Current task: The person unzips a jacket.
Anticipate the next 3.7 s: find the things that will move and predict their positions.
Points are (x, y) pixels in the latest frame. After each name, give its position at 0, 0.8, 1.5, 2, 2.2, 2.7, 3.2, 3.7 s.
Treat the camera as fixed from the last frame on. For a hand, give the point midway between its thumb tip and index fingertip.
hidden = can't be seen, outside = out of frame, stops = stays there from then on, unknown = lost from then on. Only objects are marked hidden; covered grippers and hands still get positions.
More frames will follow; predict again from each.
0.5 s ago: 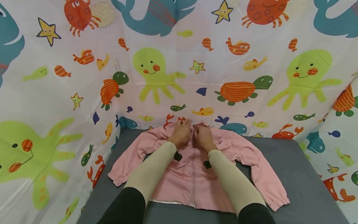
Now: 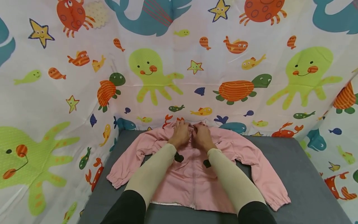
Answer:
left hand: (191, 128) (192, 126) (191, 118) (178, 91) (175, 85) (171, 93) (168, 109) (175, 151)
right hand: (193, 128) (196, 126) (195, 132) (191, 180) (187, 203) (189, 213) (199, 184) (199, 178)

